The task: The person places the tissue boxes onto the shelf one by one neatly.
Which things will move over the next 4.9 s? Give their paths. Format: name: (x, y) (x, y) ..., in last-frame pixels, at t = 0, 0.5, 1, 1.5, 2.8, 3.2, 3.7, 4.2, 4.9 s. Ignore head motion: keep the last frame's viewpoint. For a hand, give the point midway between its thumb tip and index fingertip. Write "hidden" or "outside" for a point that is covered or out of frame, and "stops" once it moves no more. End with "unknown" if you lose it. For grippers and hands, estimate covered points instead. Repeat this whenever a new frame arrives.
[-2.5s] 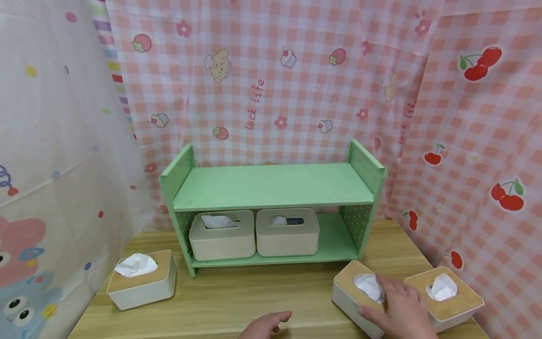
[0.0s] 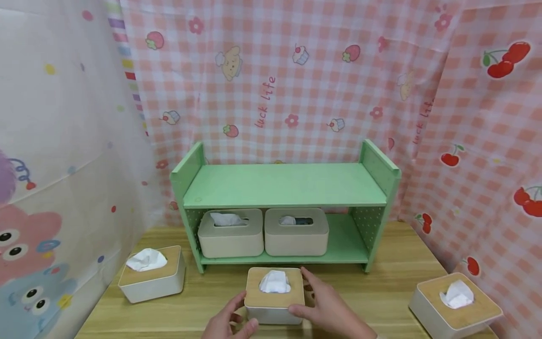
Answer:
white tissue box with wooden lid: (274, 295) (274, 295) (274, 293) (274, 292) (272, 279) (267, 271) (255, 256) (242, 230) (237, 202)
left hand: (252, 296) (246, 293) (246, 290) (246, 288) (241, 279) (236, 272) (223, 258) (208, 236) (209, 208)
right hand: (293, 281) (299, 288) (300, 283) (299, 280) (301, 265) (298, 256) (288, 244) (279, 219) (271, 192)

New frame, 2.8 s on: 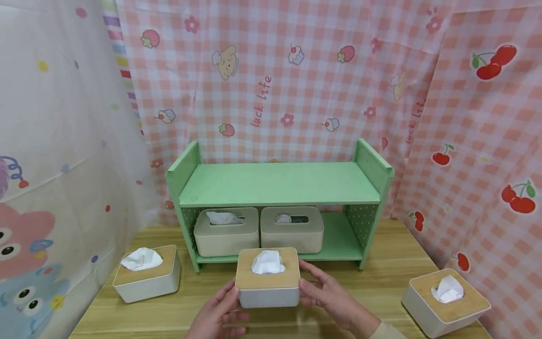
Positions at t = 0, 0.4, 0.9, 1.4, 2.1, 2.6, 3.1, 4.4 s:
white tissue box with wooden lid: (268, 277) (263, 269) (251, 254) (238, 228) (233, 200) (230, 193) (228, 185) (219, 181)
left hand: (237, 277) (232, 271) (219, 257) (204, 235) (205, 206) (204, 198) (203, 191) (201, 195)
right hand: (297, 263) (294, 254) (284, 241) (275, 217) (267, 190) (263, 183) (257, 183) (247, 191)

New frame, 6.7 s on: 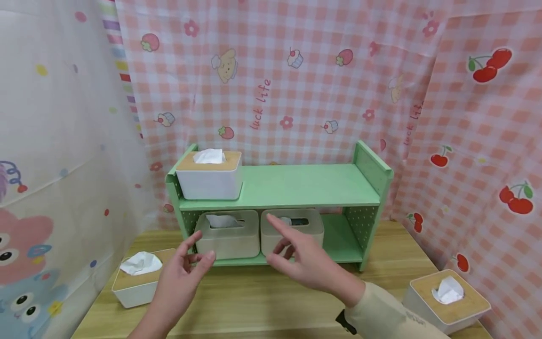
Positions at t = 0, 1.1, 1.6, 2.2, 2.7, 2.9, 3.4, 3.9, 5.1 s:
white tissue box with wooden lid: (445, 303) (442, 303) (442, 303) (434, 301) (395, 294) (376, 294) (323, 296) (288, 297) (280, 295)
left hand: (212, 235) (260, 295) (269, 303) (272, 305) (272, 305) (272, 305) (273, 308) (265, 305) (255, 292)
right hand: (266, 231) (448, 263) (458, 277) (443, 277) (409, 275) (390, 275) (340, 282) (310, 285) (307, 288)

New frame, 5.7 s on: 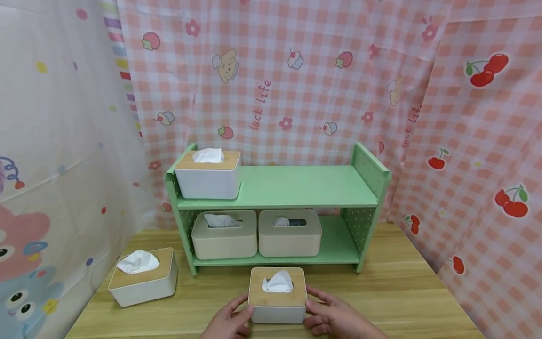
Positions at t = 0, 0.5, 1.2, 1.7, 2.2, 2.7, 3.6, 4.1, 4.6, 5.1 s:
white tissue box with wooden lid: (278, 295) (279, 301) (279, 301) (280, 294) (282, 277) (284, 260) (281, 206) (279, 201) (279, 194) (279, 189)
left hand: (252, 293) (251, 298) (250, 296) (252, 292) (251, 278) (251, 261) (246, 212) (246, 205) (248, 198) (249, 192)
right hand: (305, 289) (306, 290) (306, 290) (308, 284) (310, 270) (314, 253) (311, 206) (309, 200) (311, 195) (311, 195)

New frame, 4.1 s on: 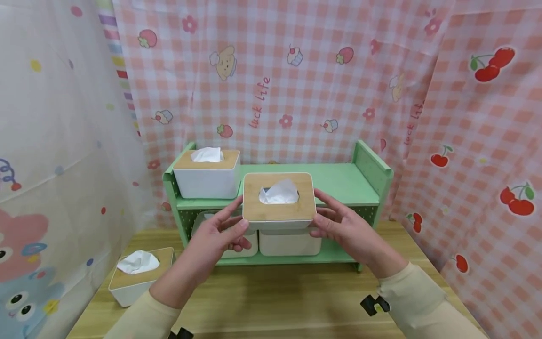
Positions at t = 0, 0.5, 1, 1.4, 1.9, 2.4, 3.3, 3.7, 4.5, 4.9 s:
white tissue box with wooden lid: (279, 201) (279, 194) (279, 188) (279, 184) (279, 183) (278, 179) (276, 174) stops
left hand: (246, 205) (247, 198) (248, 192) (249, 191) (253, 197) (254, 195) (257, 193) (257, 193) (257, 194) (255, 201)
right hand: (310, 199) (311, 194) (311, 194) (309, 192) (306, 199) (304, 195) (298, 196) (298, 196) (298, 197) (301, 202)

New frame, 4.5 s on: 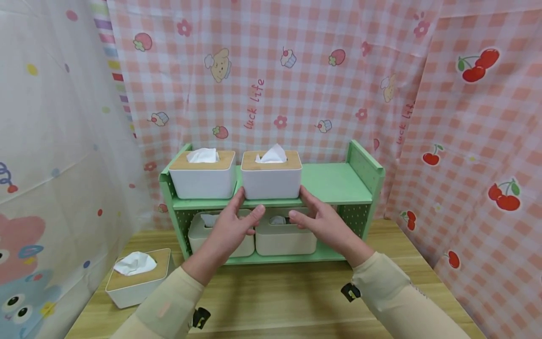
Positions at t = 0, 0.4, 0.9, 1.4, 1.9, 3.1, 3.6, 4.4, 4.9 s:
white tissue box with wooden lid: (140, 278) (140, 278) (140, 278) (140, 278) (140, 278) (141, 276) (142, 277) (153, 284) (158, 291)
left hand: (252, 194) (250, 201) (241, 229) (235, 265) (193, 286) (119, 273) (115, 275) (126, 282) (130, 290)
right hand: (292, 196) (295, 201) (307, 223) (305, 252) (296, 273) (276, 289) (271, 298) (265, 301) (264, 302)

